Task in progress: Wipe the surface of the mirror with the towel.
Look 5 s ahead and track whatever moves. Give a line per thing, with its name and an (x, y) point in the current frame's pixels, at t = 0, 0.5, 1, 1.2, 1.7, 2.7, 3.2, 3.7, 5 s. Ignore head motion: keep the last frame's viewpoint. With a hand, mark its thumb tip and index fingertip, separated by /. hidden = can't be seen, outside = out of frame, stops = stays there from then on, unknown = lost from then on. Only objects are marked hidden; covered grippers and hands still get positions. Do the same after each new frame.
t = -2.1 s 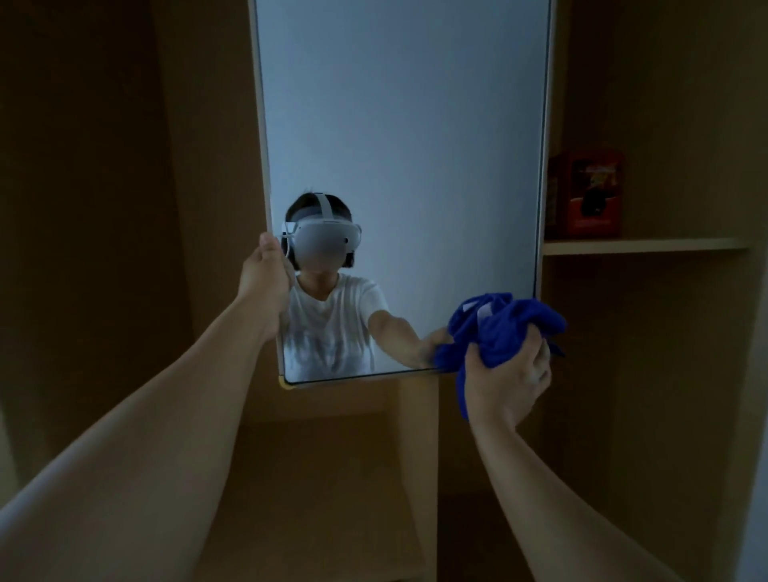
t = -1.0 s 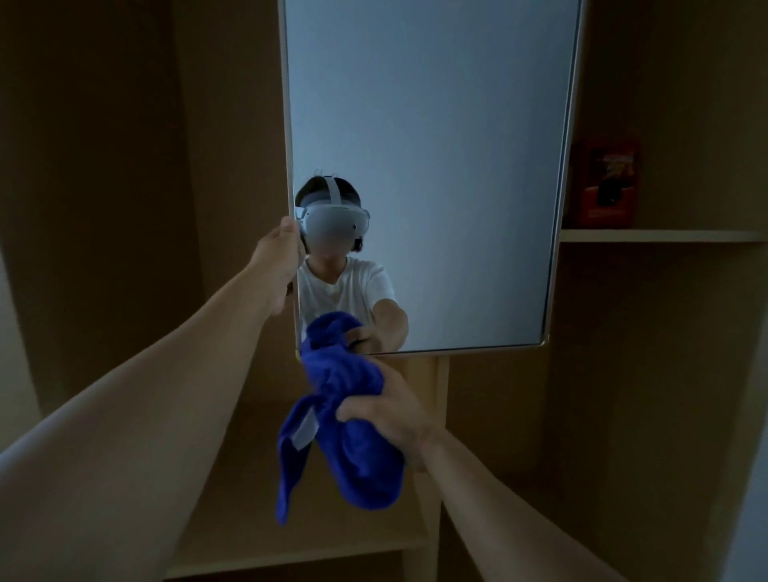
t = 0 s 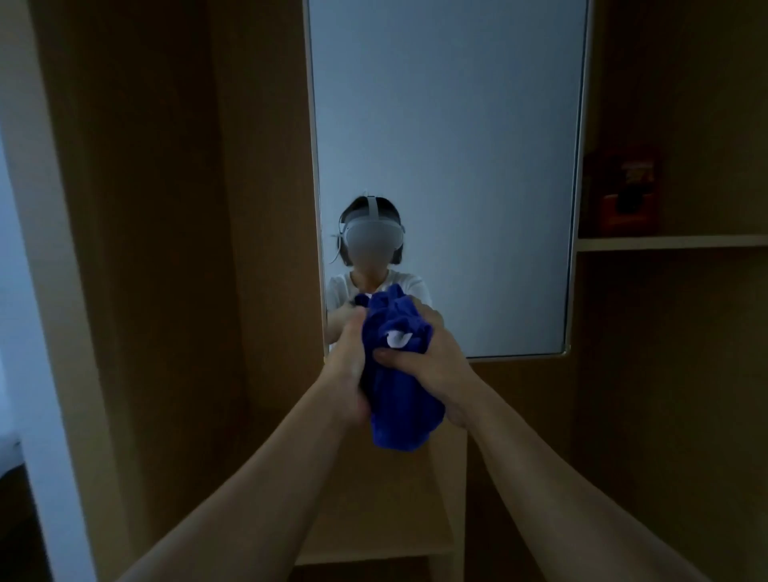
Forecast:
blue towel: (400, 374) (385, 291) (380, 368) (414, 370) (385, 369) (517, 374) (570, 369) (561, 419) (441, 165)
left hand: (373, 309)/(402, 331) (300, 245)/(334, 266) (316, 248)/(336, 270) stops
right hand: (370, 353)/(385, 312) (373, 306)/(365, 261) (342, 390)/(339, 362) (379, 388)/(374, 363) (347, 393)/(343, 363) (499, 404)/(502, 361) (543, 385)/(552, 347) (550, 387)/(563, 371) (436, 113)/(424, 151)

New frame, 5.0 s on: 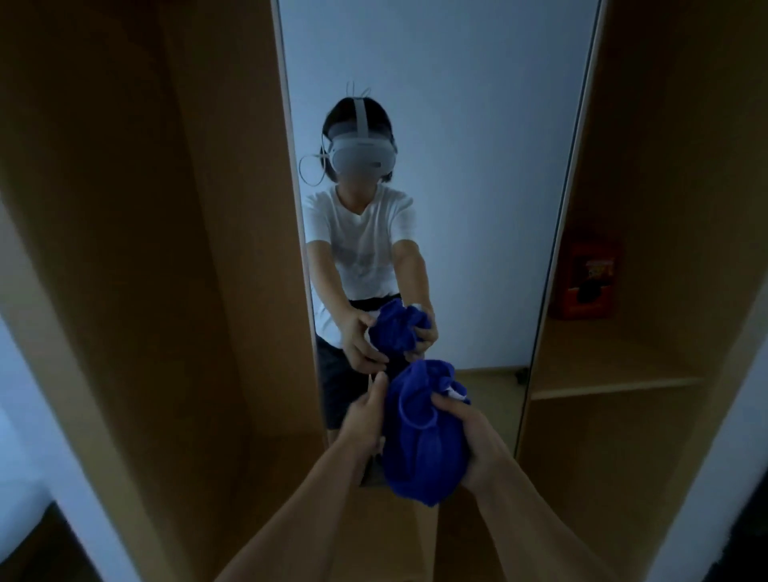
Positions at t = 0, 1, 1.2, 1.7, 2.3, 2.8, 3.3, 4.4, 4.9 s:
blue towel: (424, 430) (408, 135) (397, 44) outside outside outside outside outside outside
left hand: (388, 367)/(410, 394) (422, 120)/(454, 81) outside outside outside outside outside outside outside
right hand: (421, 400)/(411, 394) (389, 173)/outside (400, 84)/outside outside outside outside outside outside outside

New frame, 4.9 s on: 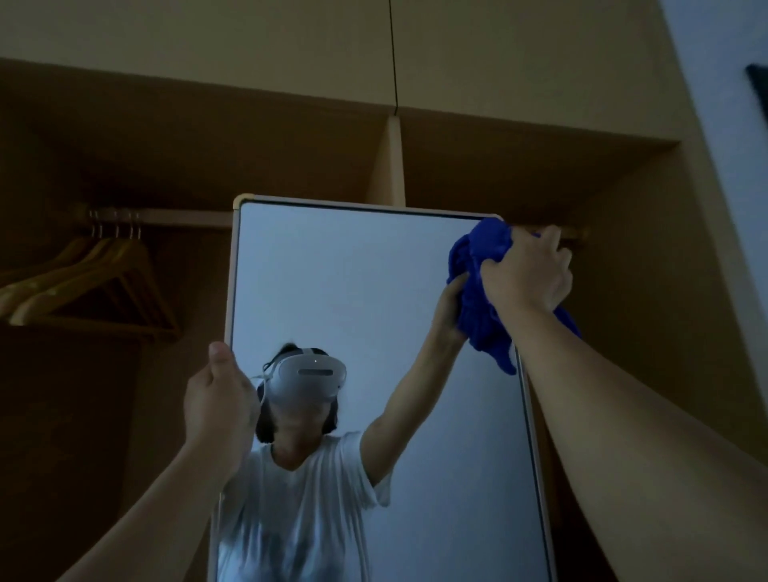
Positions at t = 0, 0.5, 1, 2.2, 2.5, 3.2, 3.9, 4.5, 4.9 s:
blue towel: (498, 292) (394, 350) (358, 314) (403, 448) (408, 449) (513, 430) (460, 562) outside outside
left hand: (215, 341)/(243, 377) (222, 342)/(241, 382) (216, 430)/(247, 460) (214, 433)/(246, 458) (219, 452)/(244, 502) (201, 462)/(236, 507) (209, 535)/(227, 566) outside outside
right hand: (488, 258)/(509, 244) (360, 358)/(378, 306) (331, 313)/(336, 264) (383, 493)/(361, 434) (368, 491)/(377, 413) (483, 434)/(509, 382) (429, 579)/(442, 513) outside outside

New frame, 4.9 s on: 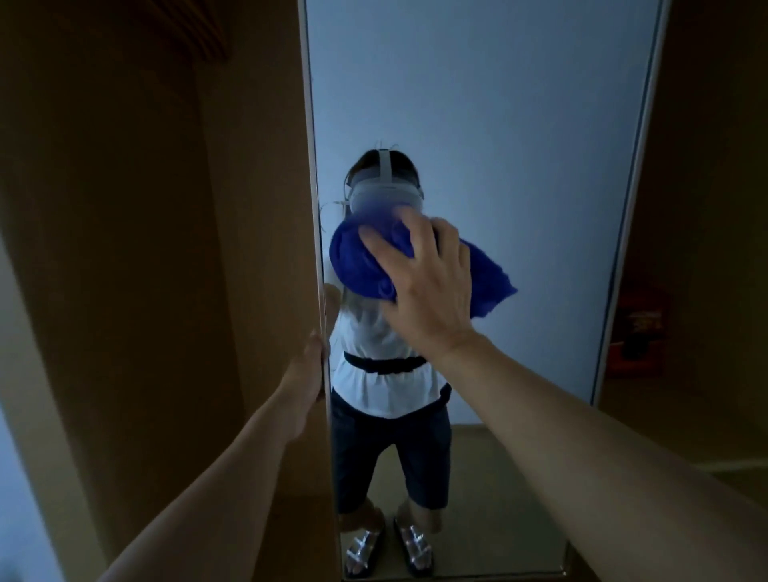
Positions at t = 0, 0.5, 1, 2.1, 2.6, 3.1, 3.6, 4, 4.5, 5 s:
blue towel: (410, 262) (391, 411) (386, 489) (472, 424) (559, 406) (513, 530) (387, 540) outside outside outside
left hand: (313, 325)/(336, 358) (318, 383)/(340, 386) (321, 379)/(341, 398) (322, 438)/(348, 464) (321, 440)/(346, 467) (320, 438)/(341, 471) (327, 436)/(354, 465) (327, 435)/(345, 466) (325, 433)/(347, 471) (323, 441)/(344, 476)
right hand: (384, 288)/(372, 236) (364, 433)/(349, 399) (354, 508)/(344, 479) (441, 435)/(448, 400) (541, 399)/(569, 366) (483, 529)/(508, 494) (364, 557)/(355, 528) outside outside/(406, 577) outside/(458, 562)

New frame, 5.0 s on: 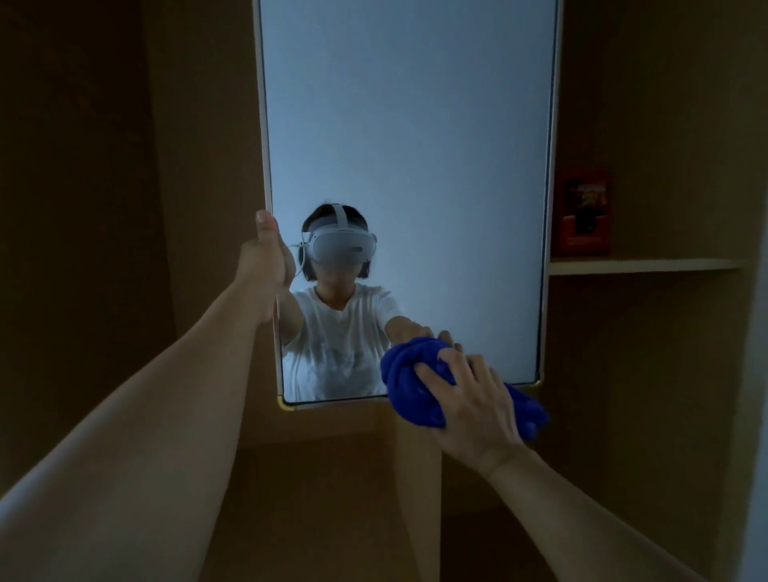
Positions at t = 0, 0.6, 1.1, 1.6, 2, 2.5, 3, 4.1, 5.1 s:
blue towel: (450, 390) (470, 314) (518, 392) (445, 403) (339, 427) (301, 523) (376, 453) (368, 443) (394, 439)
left hand: (259, 209)/(284, 254) (258, 211)/(280, 252) (256, 205)/(285, 246) (262, 207)/(292, 244) (260, 209)/(280, 246) (262, 207)/(282, 250) (259, 207)/(277, 238) (264, 208)/(274, 237) (262, 208)/(282, 243)
right hand: (426, 426)/(423, 371) (440, 328)/(461, 283) (499, 388)/(528, 363) (423, 410)/(452, 376) (318, 446)/(339, 398) (276, 547)/(278, 485) (346, 489)/(358, 426) (340, 458)/(346, 393) (365, 458)/(368, 392)

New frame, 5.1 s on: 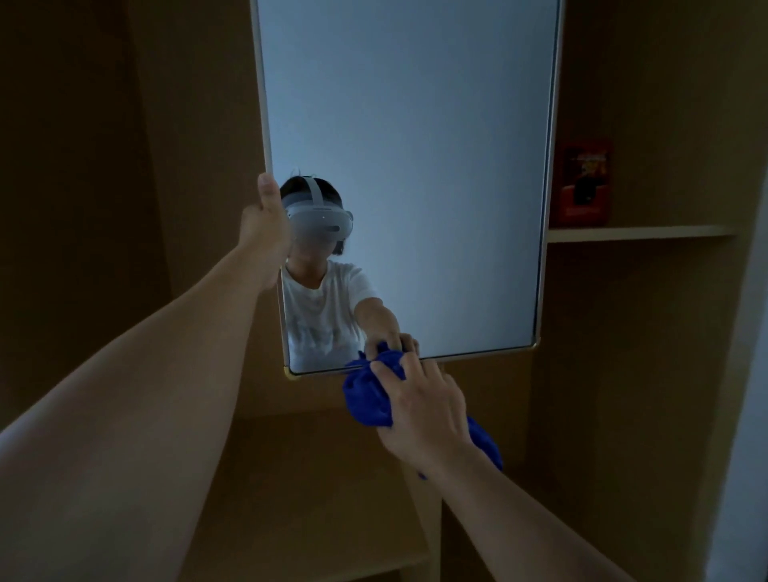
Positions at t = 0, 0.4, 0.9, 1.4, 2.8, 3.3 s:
blue towel: (398, 402) (438, 395) (500, 383) (512, 416) (425, 376) (482, 444)
left hand: (262, 173)/(281, 211) (267, 173)/(286, 214) (259, 172)/(279, 213) (400, 301)/(416, 304) (265, 248)/(297, 278) (264, 247)/(278, 263)
right hand: (371, 421)/(373, 358) (416, 420)/(418, 362) (478, 386)/(487, 342) (515, 366)/(494, 365) (414, 409)/(404, 359) (478, 419)/(485, 375)

